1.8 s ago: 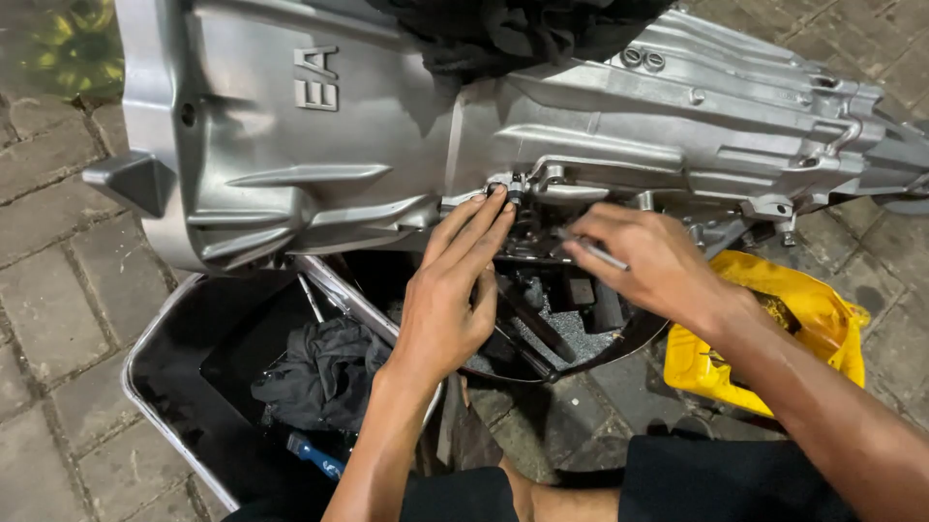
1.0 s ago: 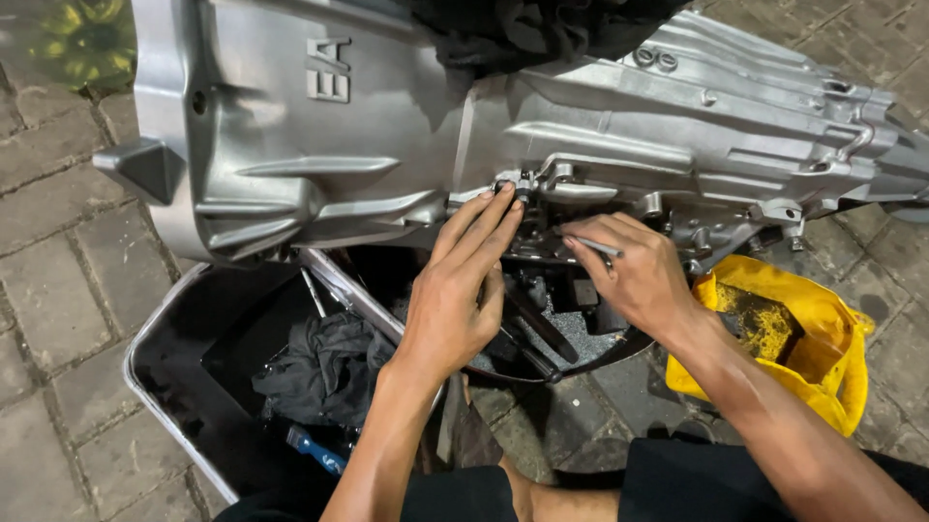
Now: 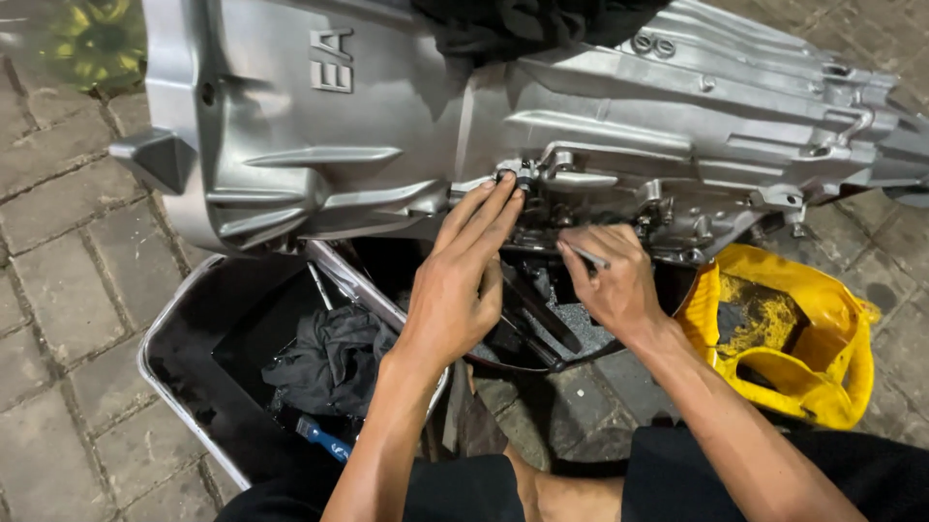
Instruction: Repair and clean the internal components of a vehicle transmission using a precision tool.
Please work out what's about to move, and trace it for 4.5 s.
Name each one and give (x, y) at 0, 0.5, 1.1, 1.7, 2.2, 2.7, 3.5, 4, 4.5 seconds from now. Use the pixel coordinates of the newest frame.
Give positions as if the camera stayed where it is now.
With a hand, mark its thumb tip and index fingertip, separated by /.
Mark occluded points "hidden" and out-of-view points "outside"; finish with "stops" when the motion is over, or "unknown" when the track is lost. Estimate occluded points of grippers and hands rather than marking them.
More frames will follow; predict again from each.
thin silver precision tool: (578, 252) (600, 224) (585, 227) (598, 231) (582, 252) (581, 259) (593, 241) (656, 313) (588, 318)
right hand: (564, 245)/(558, 241) (583, 223)/(581, 215) (564, 229)/(565, 224) (577, 226)/(574, 223) (566, 248)/(558, 246) (566, 250)/(557, 241) (577, 229)/(569, 226) (648, 308)/(630, 304) (581, 311)/(566, 305)

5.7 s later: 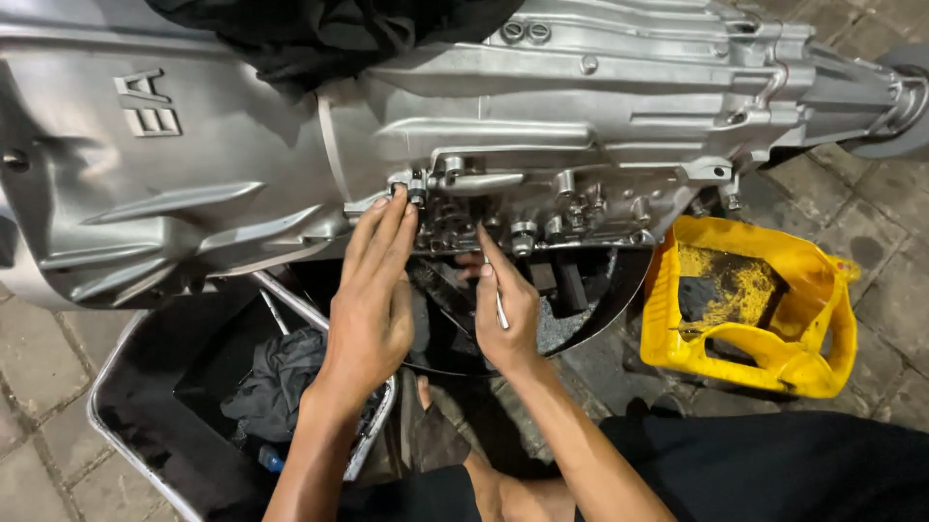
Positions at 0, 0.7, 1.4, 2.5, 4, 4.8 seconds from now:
thin silver precision tool: (496, 290) (480, 300) (499, 292) (490, 303) (503, 292) (514, 302)
left hand: (395, 270)/(416, 212) (404, 277)/(420, 217) (399, 284)/(417, 221) (403, 284)/(418, 218) (404, 284)/(422, 220) (412, 295)/(428, 228)
right hand: (495, 268)/(481, 228) (466, 293)/(450, 261) (497, 278)/(491, 233) (481, 283)/(456, 258) (489, 258)/(476, 261) (496, 275)/(491, 273)

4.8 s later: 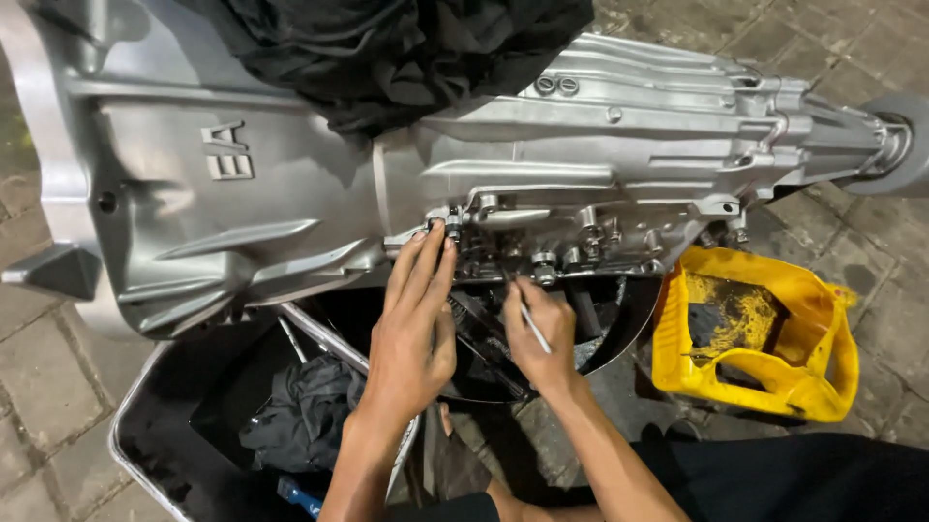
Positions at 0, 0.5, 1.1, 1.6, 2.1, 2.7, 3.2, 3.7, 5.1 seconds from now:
thin silver precision tool: (528, 318) (502, 318) (521, 313) (488, 314) (520, 315) (473, 322) (502, 339) (520, 321) (510, 311)
right hand: (511, 291)/(505, 290) (490, 287)/(486, 285) (510, 285)/(506, 285) (471, 289)/(468, 294) (502, 301)/(501, 294) (452, 302)/(453, 309) (489, 307)/(482, 302) (509, 290)/(503, 291) (501, 279)/(496, 268)

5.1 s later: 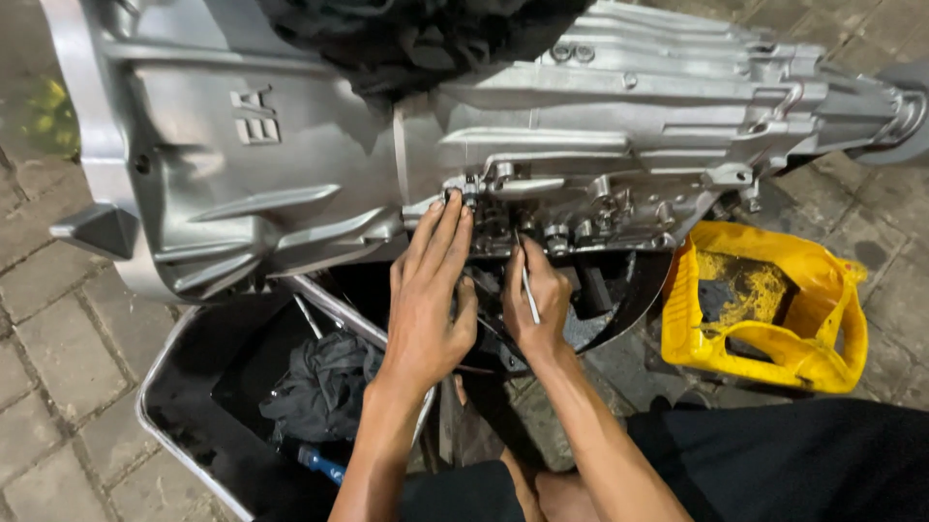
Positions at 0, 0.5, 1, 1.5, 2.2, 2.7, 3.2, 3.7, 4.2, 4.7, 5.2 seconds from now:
thin silver precision tool: (527, 284) (519, 287) (516, 290) (528, 283) (527, 288) (508, 287) (524, 292) (505, 289) (514, 295) (518, 287) (496, 307)
left hand: (462, 286)/(470, 214) (463, 288)/(470, 215) (469, 290)/(474, 217) (464, 287)/(469, 215) (465, 289)/(472, 217) (464, 294)/(488, 225) stops
right hand: (519, 253)/(514, 242) (512, 257)/(500, 258) (501, 257)/(496, 255) (523, 252)/(507, 263) (516, 255)/(509, 249) (495, 253)/(490, 260) (517, 257)/(505, 258) (491, 253)/(480, 258) (508, 257)/(499, 252) (508, 244)/(496, 260) (478, 284)/(472, 286)

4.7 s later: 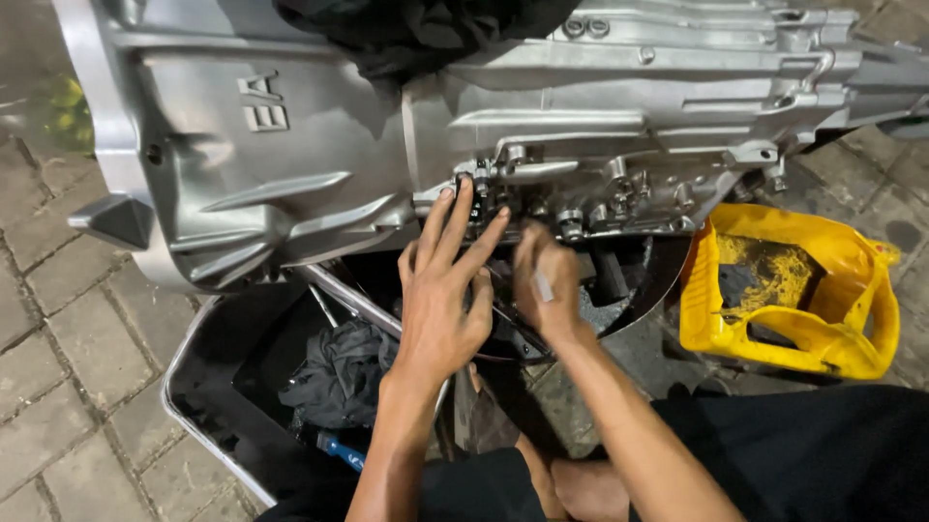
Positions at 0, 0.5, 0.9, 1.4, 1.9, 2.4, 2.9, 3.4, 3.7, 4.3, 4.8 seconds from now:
thin silver precision tool: (539, 277) (516, 298) (591, 339) (583, 337) (570, 338) (570, 292) (569, 296) (575, 294) (578, 290) (568, 296) (565, 296)
left hand: (478, 279)/(509, 218) (474, 276)/(511, 216) (481, 268)/(515, 209) (482, 259)/(515, 209) (479, 264)/(511, 212) (480, 274)/(513, 225) stops
right hand: (528, 234)/(515, 250) (498, 276)/(491, 277) (574, 313)/(542, 328) (554, 319)/(554, 316) (550, 321)/(547, 307) (553, 270)/(550, 255) (553, 272)/(551, 262) (560, 268)/(553, 261) (559, 256)/(553, 253) (552, 277)/(545, 274) (550, 277)/(542, 269)

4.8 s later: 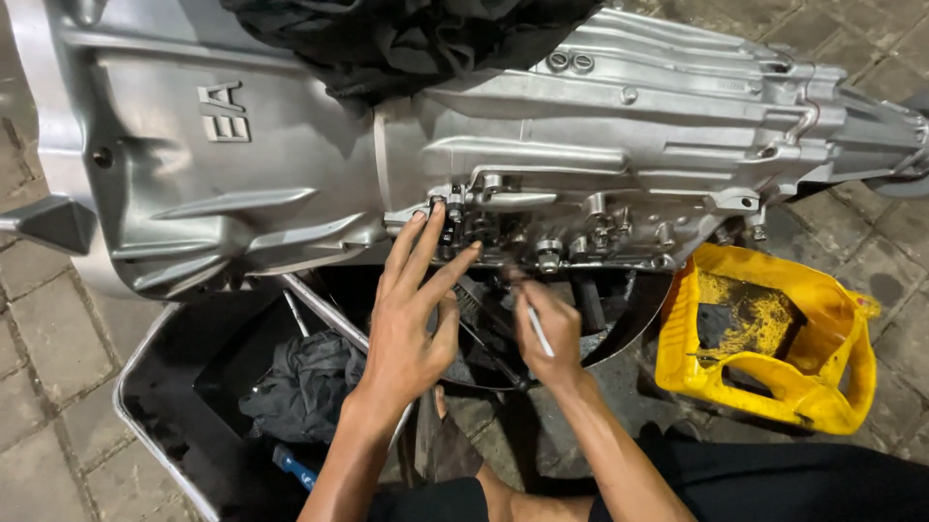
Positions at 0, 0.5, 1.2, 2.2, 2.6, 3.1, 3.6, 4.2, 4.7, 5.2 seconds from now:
thin silver precision tool: (533, 319) (523, 313) (496, 326) (520, 332) (517, 335) (516, 332) (534, 339) (517, 341) (509, 307) (544, 325)
left hand: (441, 295)/(483, 250) (438, 302)/(482, 259) (446, 304)/(481, 259) (444, 312)/(480, 264) (443, 314)/(479, 268) (449, 307)/(488, 268) (449, 315)/(482, 284) (431, 302)/(470, 276) (401, 288)/(439, 262) (376, 267)/(391, 225)
right hand: (519, 298)/(512, 290) (507, 278)/(497, 269) (483, 290)/(473, 292) (512, 306)/(497, 314) (513, 301)/(496, 308) (512, 293)/(499, 289) (492, 340)/(500, 284) (521, 347)/(491, 300) (510, 329)/(513, 323) (519, 331)/(521, 306)

